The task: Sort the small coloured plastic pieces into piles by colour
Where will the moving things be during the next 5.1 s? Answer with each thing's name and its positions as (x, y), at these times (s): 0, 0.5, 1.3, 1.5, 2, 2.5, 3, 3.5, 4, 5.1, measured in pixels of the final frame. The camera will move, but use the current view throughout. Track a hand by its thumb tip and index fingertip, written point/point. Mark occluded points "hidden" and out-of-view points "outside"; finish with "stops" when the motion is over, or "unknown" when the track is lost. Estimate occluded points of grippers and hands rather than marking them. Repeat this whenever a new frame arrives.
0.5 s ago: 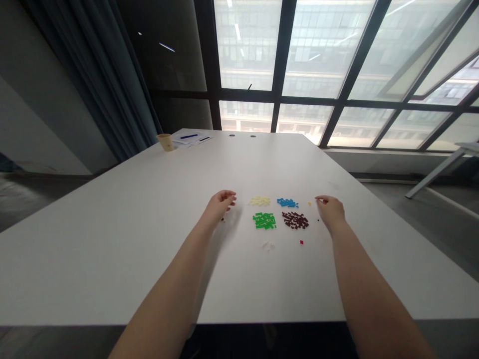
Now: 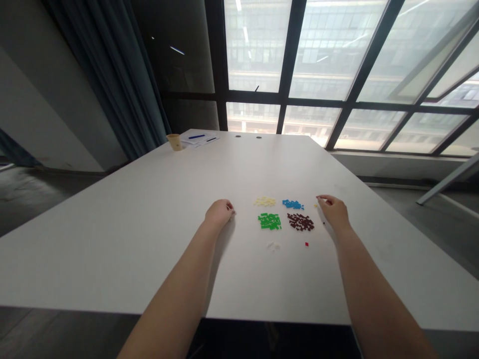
left hand: (233, 213)/(234, 212) (254, 205)/(253, 206) (268, 211)/(270, 209) (270, 212)/(270, 210) (271, 214)/(271, 214) (225, 219)/(231, 217) (228, 223)/(233, 222) (237, 209)/(241, 209) (259, 207)/(259, 201) (271, 215)/(269, 211)
right hand: (320, 199)/(317, 198) (310, 198)/(307, 197) (288, 207)/(283, 206) (286, 208)/(281, 206) (273, 217)/(270, 218) (267, 198)/(266, 199) (262, 199)/(261, 200) (278, 197)/(276, 198) (274, 207)/(271, 209) (269, 216)/(266, 216)

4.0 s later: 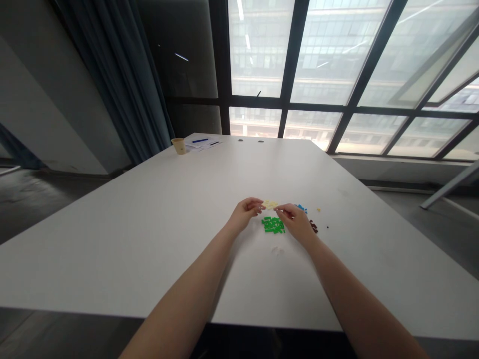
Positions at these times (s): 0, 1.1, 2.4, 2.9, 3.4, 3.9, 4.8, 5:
small dark brown plastic piece: (232, 220) (232, 220) hidden hidden (264, 208) (271, 214) (318, 229) hidden
left hand: (263, 210)/(263, 204) (275, 218)/(273, 214) (230, 222)/(234, 220) (230, 218)/(235, 217) (260, 211)/(266, 210) (268, 214)/(269, 207) (236, 224)/(238, 220) (234, 222)/(239, 222)
right hand: (278, 210)/(275, 212) (273, 219)/(270, 219) (281, 204)/(280, 205) (291, 202)/(289, 202) (285, 210)/(281, 210) (276, 217)/(273, 213) (321, 229)/(321, 230) (324, 232)/(323, 233)

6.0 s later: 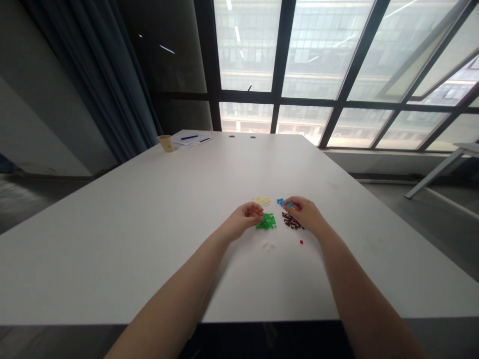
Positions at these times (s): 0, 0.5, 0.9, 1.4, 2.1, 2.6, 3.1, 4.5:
left hand: (263, 219)/(262, 212) (267, 214)/(264, 209) (267, 216)/(265, 209) (267, 213)/(265, 209) (267, 213)/(266, 211) (267, 214)/(267, 210) (269, 216)/(268, 211) (258, 207)/(257, 202)
right hand: (286, 207)/(285, 207) (273, 214)/(269, 211) (270, 218)/(266, 216) (270, 214)/(267, 214) (270, 214)/(268, 212) (269, 214)/(267, 213) (269, 216)/(268, 216) (309, 211)/(310, 211)

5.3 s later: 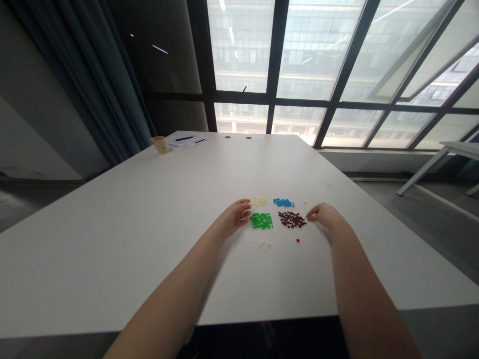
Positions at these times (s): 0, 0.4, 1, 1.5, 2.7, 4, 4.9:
left hand: (250, 207)/(249, 202) (248, 207)/(246, 205) (248, 208)/(248, 205) (263, 213)/(266, 216) (231, 195)/(232, 196) (243, 272)/(240, 246) (249, 271)/(242, 245)
right hand: (309, 220)/(307, 219) (310, 211)/(307, 210) (297, 205)/(294, 206) (264, 212)/(260, 214) (250, 215)/(248, 217) (267, 263)/(272, 242) (278, 268)/(274, 250)

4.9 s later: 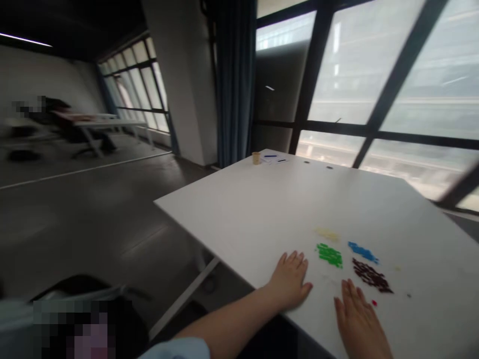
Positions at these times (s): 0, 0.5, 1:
left hand: (315, 287)/(311, 263) (316, 287)/(308, 257) (309, 278)/(299, 254)

